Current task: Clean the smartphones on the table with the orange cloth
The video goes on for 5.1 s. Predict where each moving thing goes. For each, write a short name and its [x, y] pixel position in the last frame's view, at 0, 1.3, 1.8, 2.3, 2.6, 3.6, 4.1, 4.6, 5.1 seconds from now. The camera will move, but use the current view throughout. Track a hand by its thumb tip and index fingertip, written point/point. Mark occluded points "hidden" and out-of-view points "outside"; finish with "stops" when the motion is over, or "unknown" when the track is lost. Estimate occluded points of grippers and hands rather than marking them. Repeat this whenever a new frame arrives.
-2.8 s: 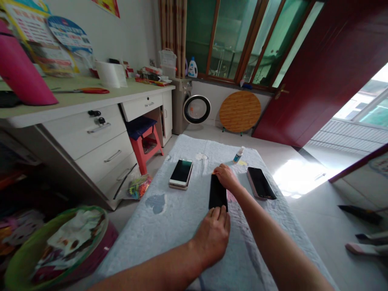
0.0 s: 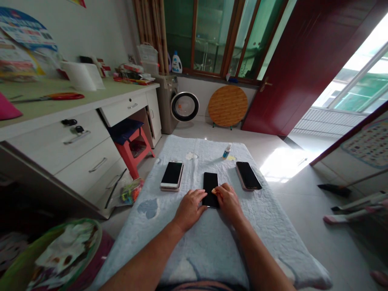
small orange cloth: [215, 191] [209, 196] [208, 194] [212, 185] [209, 180] [205, 180] [210, 179] [214, 184] [219, 207]
right hand: [218, 193]/[212, 194] [214, 197]/[207, 197] [213, 196]/[207, 196] [215, 187]/[208, 188] [214, 180]/[208, 181] [209, 180]/[203, 182] [215, 179]/[209, 179] [216, 185]/[213, 185] [220, 208]/[216, 208]

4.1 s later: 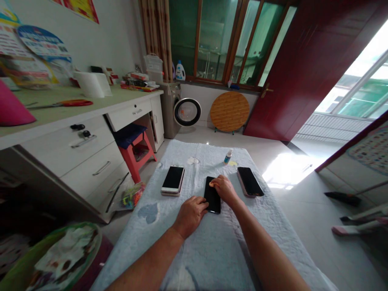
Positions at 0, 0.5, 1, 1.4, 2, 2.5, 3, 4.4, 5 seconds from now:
blue-backed smartphone: [212, 195] [212, 195] [212, 194] [213, 195] [211, 192] [204, 189] [208, 193] [211, 197] [211, 198]
small orange cloth: [212, 184] [215, 189] [220, 213] [226, 200] [227, 202] [225, 201] [225, 200] [219, 198] [216, 202]
left hand: [207, 211]/[211, 206] [208, 210]/[210, 206] [206, 210]/[211, 205] [211, 216]/[209, 197] [214, 211]/[210, 195] [203, 200]/[200, 185] [208, 212]/[202, 188] [214, 215]/[208, 195] [215, 216]/[209, 196]
right hand: [216, 184]/[211, 184] [218, 190]/[214, 190] [221, 214]/[217, 214] [223, 200]/[223, 200] [224, 197]/[222, 196] [222, 195]/[220, 194] [221, 194]/[220, 193] [217, 199]/[217, 196] [218, 204]/[213, 202]

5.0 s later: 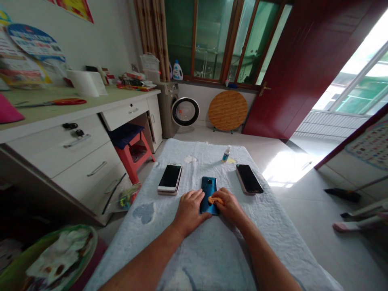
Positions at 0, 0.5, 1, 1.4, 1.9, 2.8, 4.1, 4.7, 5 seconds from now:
small orange cloth: [215, 200] [215, 182] [204, 177] [208, 175] [207, 175] [217, 179] [209, 177] [207, 175] [201, 179]
right hand: [216, 202]/[211, 200] [215, 181]/[213, 182] [206, 175]/[204, 176] [209, 175]/[208, 175] [209, 176]/[207, 177] [217, 179]/[217, 181] [212, 178]/[209, 180] [210, 175]/[207, 178] [203, 179]/[201, 181]

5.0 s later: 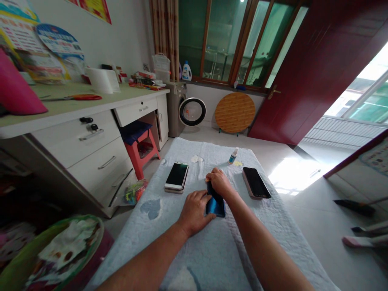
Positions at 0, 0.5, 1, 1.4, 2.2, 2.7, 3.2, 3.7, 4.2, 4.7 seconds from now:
small orange cloth: [207, 179] [207, 181] [206, 186] [206, 187] [222, 178] [215, 192] [212, 177] [208, 193] [206, 186] [207, 181]
left hand: [215, 217]/[213, 197] [215, 216]/[215, 201] [215, 216]/[214, 201] [215, 216]/[215, 202] [216, 216]/[215, 202] stops
right hand: [209, 179]/[206, 182] [208, 181]/[206, 183] [208, 187]/[207, 189] [207, 187]/[206, 189] [224, 178]/[222, 180] [217, 191]/[213, 195] [216, 177]/[212, 178] [209, 193]/[208, 197] [208, 188]/[206, 190] [209, 181]/[207, 184]

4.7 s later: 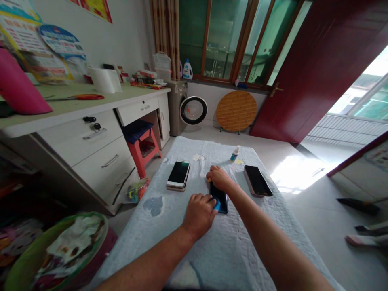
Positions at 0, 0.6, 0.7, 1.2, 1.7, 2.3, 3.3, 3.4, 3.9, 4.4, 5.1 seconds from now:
small orange cloth: [209, 179] [220, 173] [223, 175] [222, 182] [219, 181] [210, 197] [210, 209] [210, 208] [219, 181] [221, 211] [225, 182]
left hand: [217, 212]/[217, 202] [218, 211]/[218, 202] [218, 211]/[218, 203] [217, 212]/[218, 204] [217, 212]/[218, 203] [215, 208]/[210, 182] [210, 207]/[209, 181] [211, 208]/[210, 181] [216, 210]/[213, 183] [219, 210]/[217, 194] [218, 211]/[219, 199]
right hand: [210, 179]/[209, 182] [223, 175]/[220, 177] [226, 176]/[222, 177] [225, 182]/[221, 186] [221, 181]/[219, 185] [212, 196]/[210, 200] [212, 208]/[209, 214] [213, 206]/[209, 212] [223, 182]/[218, 182] [224, 208]/[219, 212] [226, 182]/[224, 182]

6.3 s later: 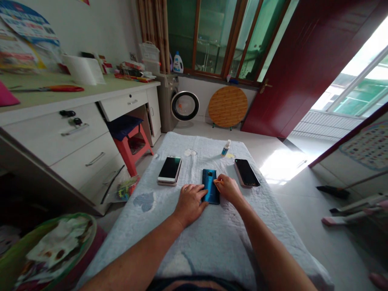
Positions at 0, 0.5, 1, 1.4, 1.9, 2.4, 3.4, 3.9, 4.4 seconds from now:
small orange cloth: [216, 181] [216, 204] [210, 206] [202, 206] [214, 205] [208, 186] [230, 189] [230, 187] [239, 193]
left hand: [208, 203]/[210, 192] [208, 203]/[209, 192] [199, 195]/[210, 191] [203, 196]/[209, 192] [200, 197]/[209, 192] [199, 198]/[206, 184] [201, 201]/[207, 187] stops
right hand: [216, 182]/[216, 183] [219, 204]/[215, 207] [213, 203]/[209, 206] [203, 202]/[200, 205] [219, 204]/[214, 205] [212, 186]/[207, 187] [233, 188]/[233, 191] [232, 190]/[233, 186] [214, 194]/[216, 195]

